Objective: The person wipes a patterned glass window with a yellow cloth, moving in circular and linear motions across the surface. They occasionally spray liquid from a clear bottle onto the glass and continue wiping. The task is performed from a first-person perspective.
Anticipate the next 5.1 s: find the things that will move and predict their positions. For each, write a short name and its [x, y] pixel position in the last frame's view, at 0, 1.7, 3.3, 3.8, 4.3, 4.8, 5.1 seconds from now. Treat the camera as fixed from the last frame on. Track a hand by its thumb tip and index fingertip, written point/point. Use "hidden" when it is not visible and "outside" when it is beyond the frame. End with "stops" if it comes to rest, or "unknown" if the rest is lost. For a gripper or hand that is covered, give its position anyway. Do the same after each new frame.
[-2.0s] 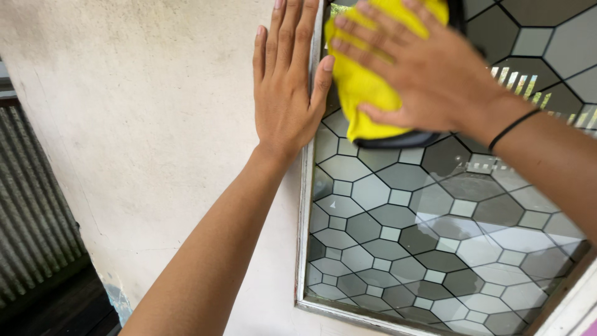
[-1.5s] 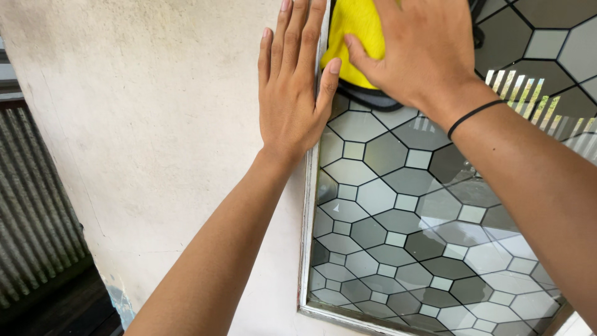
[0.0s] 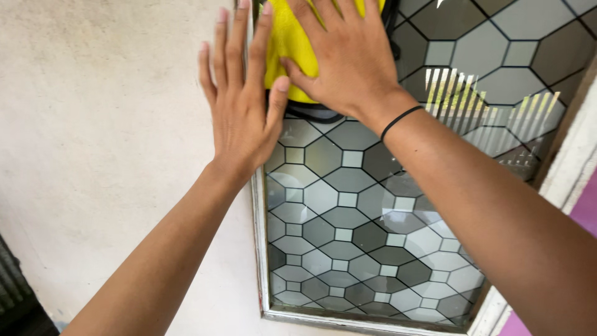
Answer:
yellow cloth with black trim: [322, 51] [395, 68] hidden [471, 143] [465, 169] [454, 203] [432, 237]
left hand: [284, 76]/[264, 18] [453, 105]/[474, 36] unknown
right hand: [287, 66]/[299, 2] outside outside outside [591, 222]/[580, 211] [579, 213]/[561, 208] [573, 216]/[554, 212]

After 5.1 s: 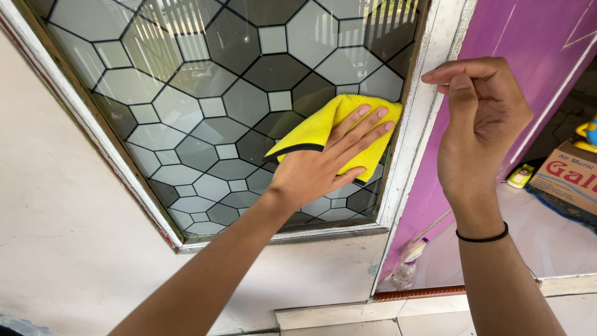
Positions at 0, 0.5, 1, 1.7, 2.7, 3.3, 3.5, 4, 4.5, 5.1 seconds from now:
yellow cloth with black trim: [340, 137] [327, 46] [339, 95] [301, 147] [153, 52] [191, 115] [207, 140] [254, 161] [274, 88] [288, 123]
left hand: [365, 169]/[392, 123] [380, 80]/outside [368, 133]/[374, 76] [229, 180]/[201, 138] [188, 196]/[152, 164] [180, 200]/[152, 164] [183, 199]/[155, 164] [219, 200]/[195, 161] [229, 200]/[207, 161] [231, 201]/[209, 161]
right hand: [462, 73]/[444, 74] [449, 80]/[433, 83] [373, 115]/[375, 97] [272, 167]/[262, 124] [116, 65]/[102, 3] [157, 150]/[130, 93] [178, 171]/[152, 124] [243, 192]/[213, 161] [247, 94]/[249, 47] [250, 158]/[240, 103]

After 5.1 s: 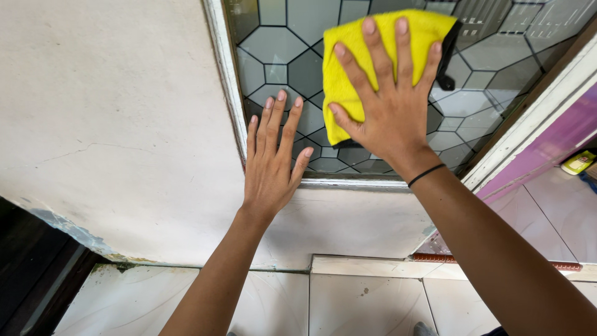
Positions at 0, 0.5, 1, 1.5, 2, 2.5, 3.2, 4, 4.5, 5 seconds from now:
yellow cloth with black trim: [384, 75] [399, 106] [453, 47] [421, 100] [401, 51] [441, 70] [416, 127] [411, 133] outside outside
left hand: [311, 147]/[296, 104] [324, 149]/[311, 108] [333, 157]/[322, 115] [433, 155]/[420, 98] [448, 80]/[465, 15] [477, 107]/[520, 51] [447, 155]/[478, 118] [442, 158]/[476, 120] [577, 31]/outside unknown
right hand: [332, 107]/[340, 47] [365, 136]/[356, 90] [413, 47]/outside [385, 125]/[428, 72] [454, 152]/[483, 120] [484, 149]/[508, 124] [488, 151]/[505, 124] [475, 156]/[503, 121] [578, 78]/outside outside

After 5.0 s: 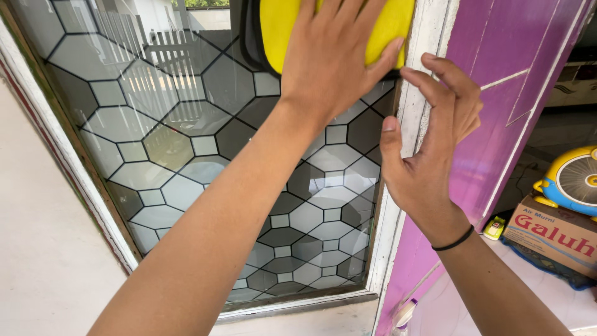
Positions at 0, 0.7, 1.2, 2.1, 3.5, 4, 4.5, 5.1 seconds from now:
yellow cloth with black trim: [327, 108] [336, 88] outside [181, 57] [134, 35] [136, 43] [139, 51] [157, 80]
right hand: [386, 117]/[406, 79] [320, 118]/[341, 63] outside [157, 111]/[114, 27] [121, 93]/[51, 17] unknown

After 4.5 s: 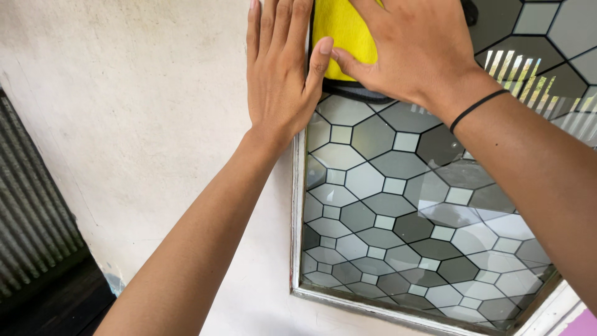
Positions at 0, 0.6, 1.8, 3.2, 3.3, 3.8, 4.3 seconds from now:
yellow cloth with black trim: [373, 45] [374, 74] [430, 86] [436, 172] [434, 175] [432, 191] [427, 212]
left hand: [329, 39]/outside [337, 65]/[321, 4] [418, 125]/[418, 60] [472, 212]/[494, 165] [470, 216]/[493, 171] [465, 231]/[494, 190] [455, 250]/[489, 211]
right hand: [341, 55]/outside [327, 119]/[326, 47] [373, 114]/[397, 34] outside outside outside outside

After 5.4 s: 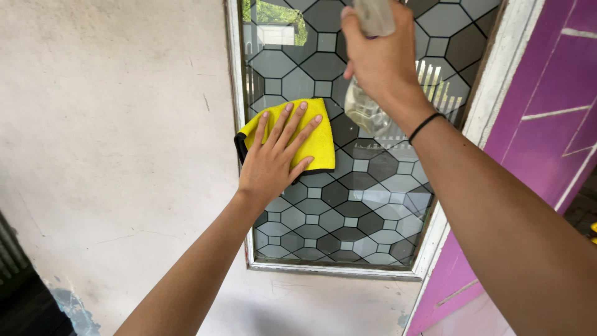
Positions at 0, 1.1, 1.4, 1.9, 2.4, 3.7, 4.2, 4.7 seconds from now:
yellow cloth with black trim: [287, 138] [284, 168] [286, 173] [281, 183] [272, 177] [293, 173] [301, 174] [359, 121]
clear spray bottle: [370, 70] [421, 171] [426, 214] [345, 230] [343, 256] [421, 323] [410, 311] [410, 311]
left hand: [313, 160]/[318, 118] [308, 188]/[310, 151] [309, 194]/[312, 159] [305, 204]/[311, 170] [293, 198]/[300, 164] [315, 195]/[321, 165] [326, 196]/[332, 166] [386, 141]/[392, 104]
right hand: [343, 11]/[346, 22] [400, 130]/[399, 126] [411, 177]/[410, 172] [321, 209]/[327, 212] [328, 253]/[329, 249] [414, 321]/[436, 317] [440, 294]/[457, 279] [448, 179]/[452, 161]

